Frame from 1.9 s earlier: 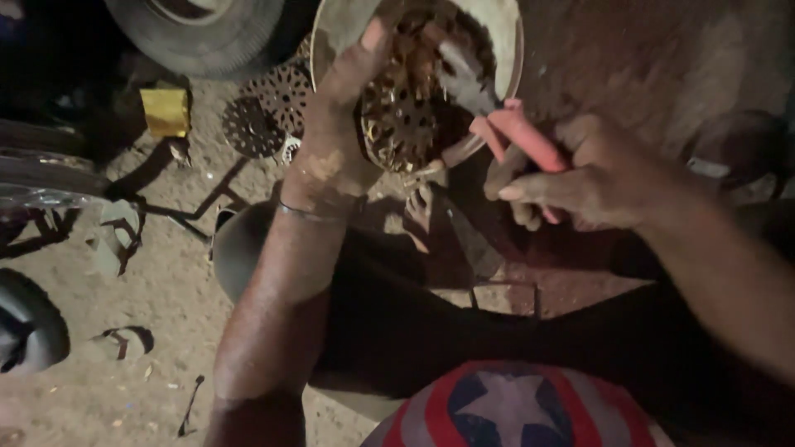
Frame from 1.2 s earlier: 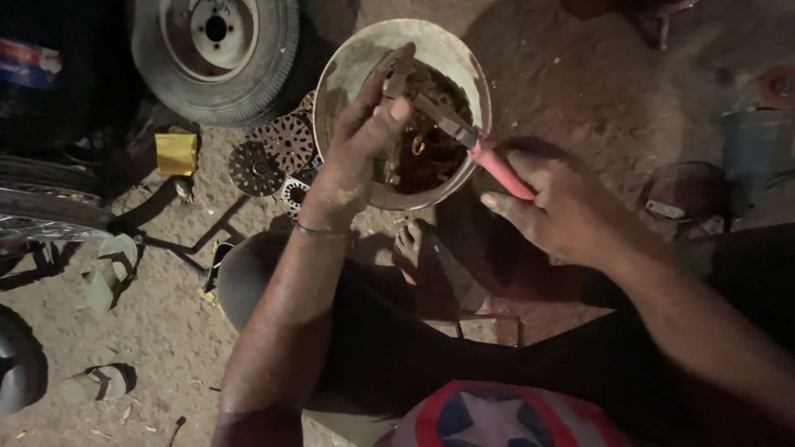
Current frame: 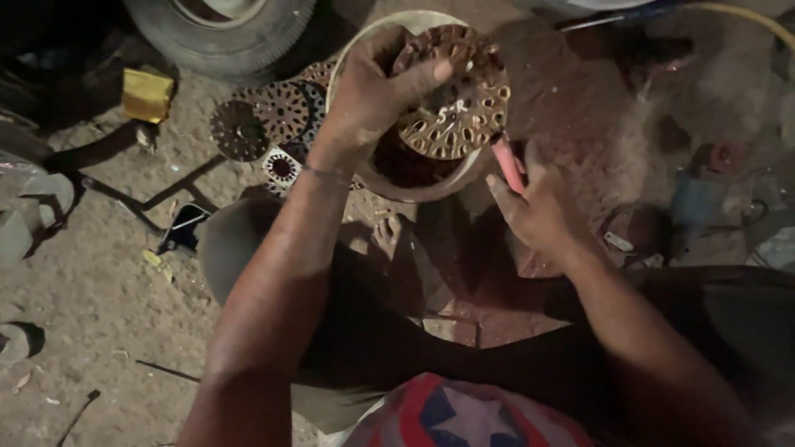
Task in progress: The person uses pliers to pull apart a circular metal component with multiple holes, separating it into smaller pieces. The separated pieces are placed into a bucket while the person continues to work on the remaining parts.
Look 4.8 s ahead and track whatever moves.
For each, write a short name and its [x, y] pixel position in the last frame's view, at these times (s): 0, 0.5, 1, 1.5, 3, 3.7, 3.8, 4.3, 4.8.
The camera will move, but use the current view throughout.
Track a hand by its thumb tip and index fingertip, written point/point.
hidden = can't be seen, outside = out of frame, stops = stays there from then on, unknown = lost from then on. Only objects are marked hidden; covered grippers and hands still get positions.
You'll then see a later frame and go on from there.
pliers with pink handles: [503, 151] [485, 175] [487, 169] [469, 182] [493, 195] [487, 161] [481, 165] [487, 163] [493, 163]
round slotted metal stator with copper windings: [450, 93] [431, 117] [425, 92] [423, 91] [418, 124] [427, 103] [431, 101] [409, 89] [433, 101]
left hand: [444, 71]/[436, 50] [440, 59]/[429, 56] [411, 28]/[399, 35] [408, 31]/[397, 44] [405, 34]/[423, 64] [452, 88]/[409, 62] [456, 82]/[412, 58] [393, 37]/[380, 56] [394, 29]/[417, 29]
right hand: [488, 181]/[517, 158] [473, 215]/[483, 192] [480, 215]/[485, 171] [484, 232]/[463, 178] [501, 234]/[492, 220] [481, 193]/[492, 176] [471, 191]/[484, 176] [485, 207]/[489, 197] [498, 206]/[477, 172]

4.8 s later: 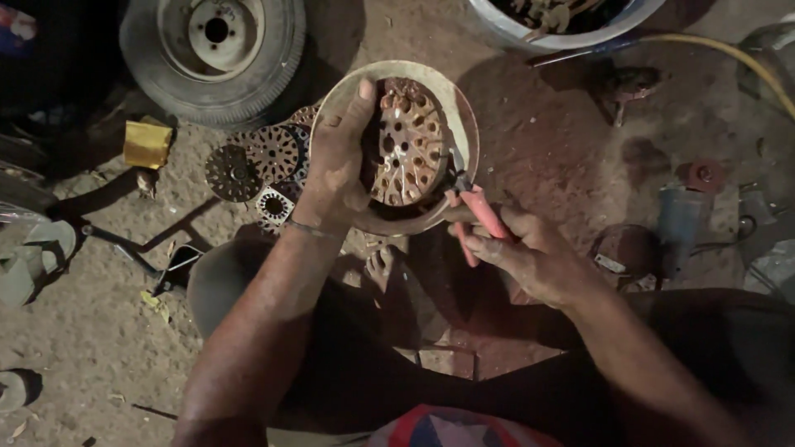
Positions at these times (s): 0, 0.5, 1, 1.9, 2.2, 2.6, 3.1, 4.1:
pliers with pink handles: [470, 199] [475, 192] [486, 186] [493, 175] [436, 219] [449, 222] [448, 229] [458, 185]
round slotted metal stator with copper windings: [407, 144] [407, 146] [431, 175] [380, 148] [360, 153] [367, 163] [377, 173] [394, 163]
left hand: [365, 83]/[388, 81] [362, 84]/[383, 78] [408, 112]/[413, 135] [351, 67]/[380, 114] [341, 56]/[366, 108] [379, 77]/[397, 119] [404, 101]/[404, 141] [360, 98]/[418, 113]
right hand: [475, 241]/[456, 207] [467, 226]/[466, 225] [473, 208]/[475, 205] [483, 247]/[476, 239] [445, 266]/[434, 236] [463, 273]/[453, 239] [455, 267]/[462, 248] [460, 210]/[487, 191]

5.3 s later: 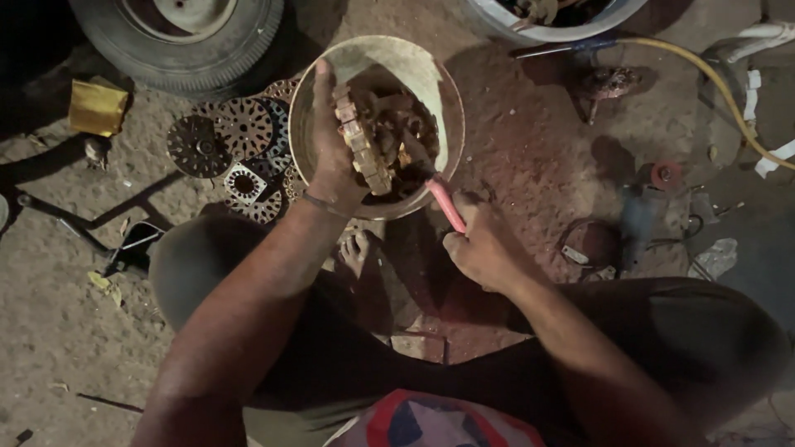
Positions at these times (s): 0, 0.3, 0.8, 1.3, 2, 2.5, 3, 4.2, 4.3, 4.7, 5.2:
pliers with pink handles: [435, 185] [442, 178] [453, 169] [493, 151] [421, 214] [430, 220] [433, 192] [418, 209] [418, 210] [425, 200] [427, 206]
round slotted metal stator with copper windings: [361, 139] [371, 141] [373, 135] [358, 145] [357, 146] [361, 158] [371, 145] [358, 140] [349, 133] [337, 144] [321, 136]
left hand: [316, 56]/[377, 81] [333, 58]/[375, 94] [333, 43]/[375, 66] [343, 23]/[384, 97] [356, 38]/[382, 103] [396, 80]/[386, 104] [359, 54]/[348, 89] [310, 51]/[351, 106] [297, 49]/[341, 97] [297, 33]/[355, 100] [279, 17]/[342, 89]
right hand: [452, 238]/[443, 201] [458, 224]/[455, 210] [473, 222]/[463, 213] [492, 227]/[486, 215] [423, 258]/[429, 240] [429, 251]/[441, 220] [442, 219]/[461, 197] [424, 258]/[432, 268] [424, 257]/[430, 259] [424, 247]/[418, 226] [433, 246]/[427, 226]

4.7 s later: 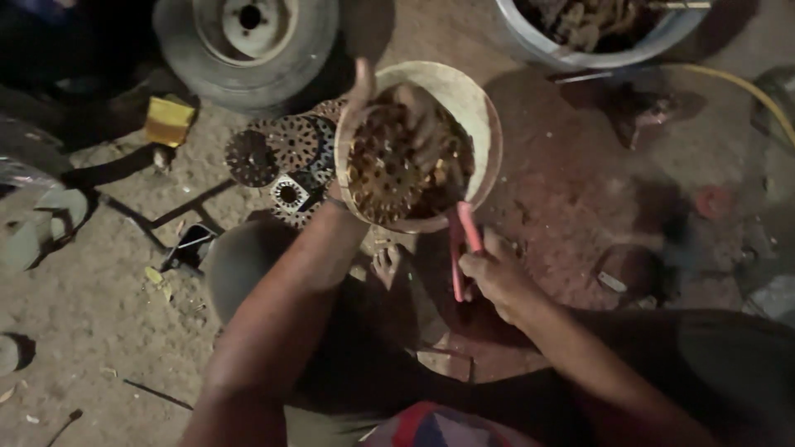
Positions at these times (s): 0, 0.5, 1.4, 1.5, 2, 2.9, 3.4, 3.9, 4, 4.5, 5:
pliers with pink handles: [461, 217] [463, 224] [461, 227] [457, 229] [466, 205] [450, 222] [456, 203] [446, 232] [444, 234] hidden hidden
round slotted metal stator with copper windings: [385, 161] [371, 154] [405, 160] [402, 161] [413, 153] [307, 113] [355, 142] [380, 166] [359, 178] [361, 105] hidden
left hand: [356, 63]/[405, 123] [343, 50]/[394, 113] [408, 65]/[423, 109] [409, 68]/[423, 111] [390, 70]/[390, 107] [252, 35]/[308, 61] [314, 37]/[370, 92] [387, 75]/[400, 93] [381, 68]/[381, 87] [413, 62]/[397, 76] [420, 54]/[427, 67]
right hand: [459, 263]/[453, 242] [467, 263]/[461, 243] [480, 272]/[475, 256] [469, 277]/[464, 266] [479, 254]/[479, 250] [462, 272]/[467, 273] [455, 255]/[450, 212] [447, 279]/[437, 233] [449, 280]/[430, 226] [442, 242]/[434, 250] [474, 205]/[454, 206]

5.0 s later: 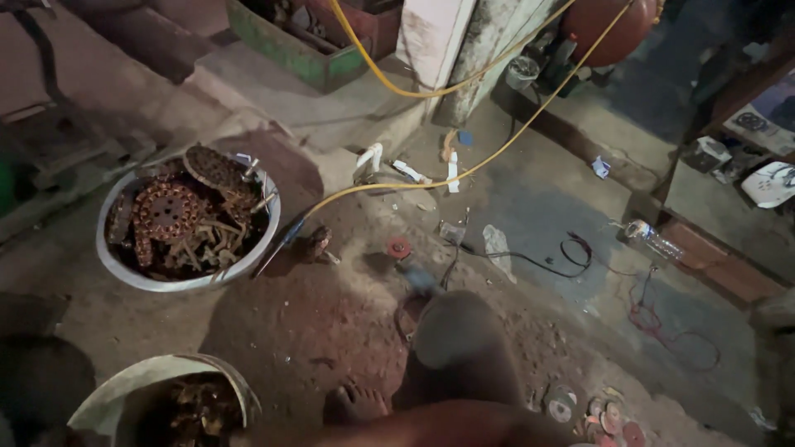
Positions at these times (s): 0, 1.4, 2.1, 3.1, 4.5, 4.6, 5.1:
pliers with pink handles: hidden outside [239, 435] outside [250, 440] [237, 418] outside
left hand: [75, 403]/[103, 395] outside/[101, 443] outside outside [96, 415]/[111, 437] [81, 418]/outside outside
right hand: [234, 437]/outside outside outside outside [261, 441]/[248, 418] [255, 422]/[253, 397] outside

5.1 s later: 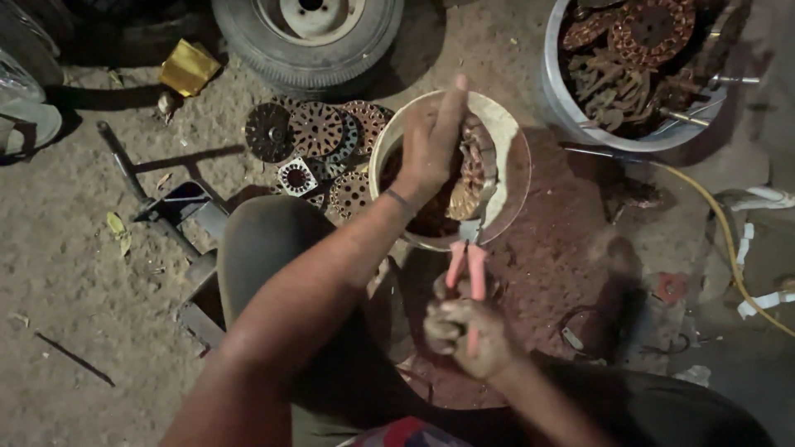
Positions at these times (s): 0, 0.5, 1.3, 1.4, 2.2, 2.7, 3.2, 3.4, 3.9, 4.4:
pliers with pink handles: [468, 255] [476, 252] [490, 252] [496, 246] [495, 235] [513, 235] [517, 212] [503, 222] [479, 249] [489, 235]
round slotted metal stator with copper windings: [472, 168] [452, 157] [451, 160] [451, 157] [453, 159] [476, 170] [481, 147] [474, 153] [479, 174] [448, 149]
left hand: [463, 82]/[456, 128] [432, 64]/[460, 130] [431, 59]/[471, 130] [433, 58]/[471, 130] [473, 65]/[465, 136] [514, 98]/[496, 124] [488, 68]/[478, 88] [465, 82]/[452, 97] [495, 101]/[476, 111] [433, 63]/[457, 107]
right hand: [454, 306]/[450, 291] [458, 302]/[449, 290] [478, 305]/[471, 283] [491, 302]/[495, 273] [495, 275]/[510, 273] [475, 242]/[488, 216] [481, 192]/[511, 170] [470, 225]/[499, 200] [463, 295]/[463, 306] [471, 280]/[473, 282]

